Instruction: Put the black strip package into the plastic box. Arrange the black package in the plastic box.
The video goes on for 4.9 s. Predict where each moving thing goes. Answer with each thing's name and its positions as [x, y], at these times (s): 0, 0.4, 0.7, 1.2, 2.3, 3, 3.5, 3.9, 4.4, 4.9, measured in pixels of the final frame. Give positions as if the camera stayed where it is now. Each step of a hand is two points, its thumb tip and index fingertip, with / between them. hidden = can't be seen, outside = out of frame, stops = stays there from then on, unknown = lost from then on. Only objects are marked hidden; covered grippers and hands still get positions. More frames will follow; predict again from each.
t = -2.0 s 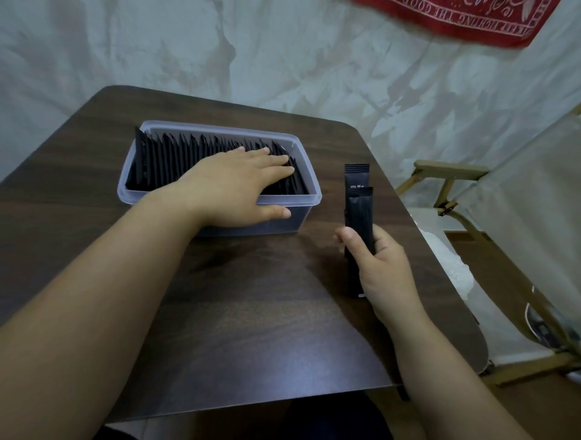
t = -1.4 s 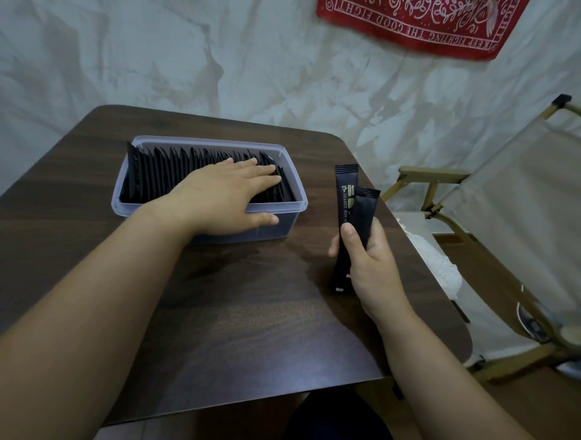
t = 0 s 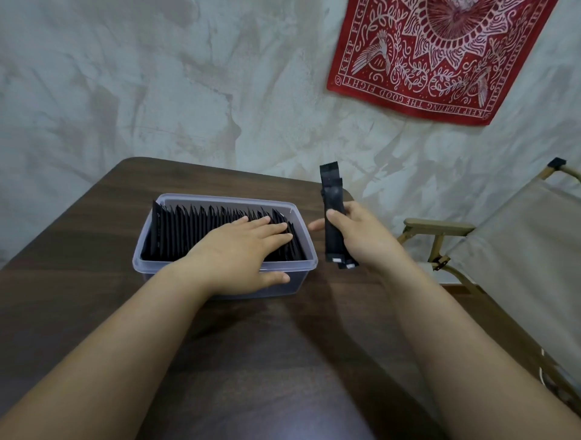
clear plastic box of black packets: [226, 242] [226, 242] [226, 242] [226, 242] [226, 242] [226, 242] [292, 228] stops
bunch of black strip packets: [336, 216] [306, 213] [297, 229] [302, 227] [301, 238] [313, 241] hidden hidden hidden hidden
left hand: [292, 271]/[296, 226] [293, 271]/[297, 225] [292, 270]/[296, 223] [293, 270]/[307, 230] [292, 270]/[306, 233] [305, 278]/[311, 230] [263, 227]/[218, 174] [253, 226]/[203, 179] [243, 228]/[217, 187] [246, 228]/[220, 188]
right hand: [329, 205]/[323, 210] [290, 201]/[303, 195] [288, 215]/[299, 213] [295, 199]/[302, 206] [291, 225]/[305, 224] [304, 236]/[311, 240] [349, 239]/[354, 234] [324, 259]/[360, 228] [312, 243]/[345, 195] [298, 251]/[317, 195]

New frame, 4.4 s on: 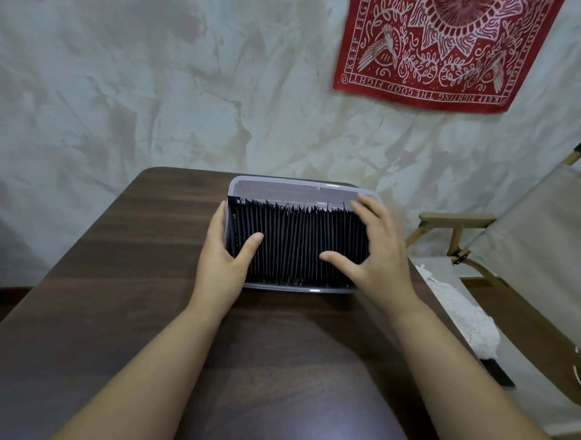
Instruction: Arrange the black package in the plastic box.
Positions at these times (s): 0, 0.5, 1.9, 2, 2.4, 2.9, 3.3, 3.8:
left hand: [255, 233]/[229, 195] [258, 233]/[232, 196] [234, 227]/[237, 200] [235, 226]/[239, 199] [235, 227]/[237, 201] [234, 227]/[238, 200] [242, 229]/[237, 200] [238, 225]/[235, 200]
right hand: [322, 245]/[352, 197] [308, 254]/[325, 197] [249, 236]/[247, 194] [253, 235]/[254, 199] [248, 234]/[243, 194] [258, 230]/[255, 203] [251, 224]/[248, 183] [259, 252]/[268, 205]

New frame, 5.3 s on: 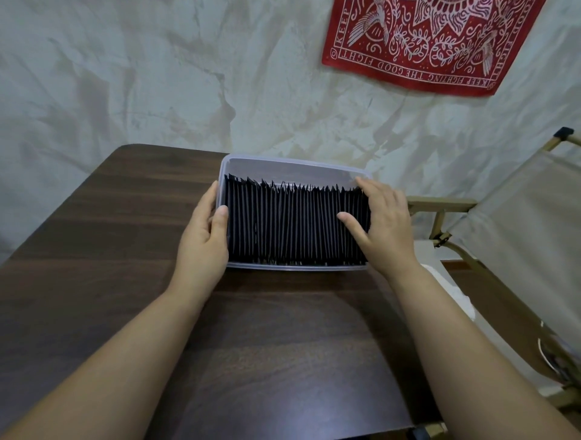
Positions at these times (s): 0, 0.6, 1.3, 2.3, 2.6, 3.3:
clear plastic box of black packets: [296, 214] [294, 213] [293, 210] [279, 228] [266, 163] [253, 162]
left hand: [217, 206]/[216, 178] [218, 206]/[215, 178] [220, 205]/[218, 184] [230, 285]/[218, 220] [230, 197]/[208, 160] [215, 186]/[200, 173]
right hand: [340, 207]/[356, 180] [337, 229]/[353, 187] [338, 275]/[357, 217] [333, 281]/[342, 246] [311, 204]/[320, 175] [294, 189]/[299, 185]

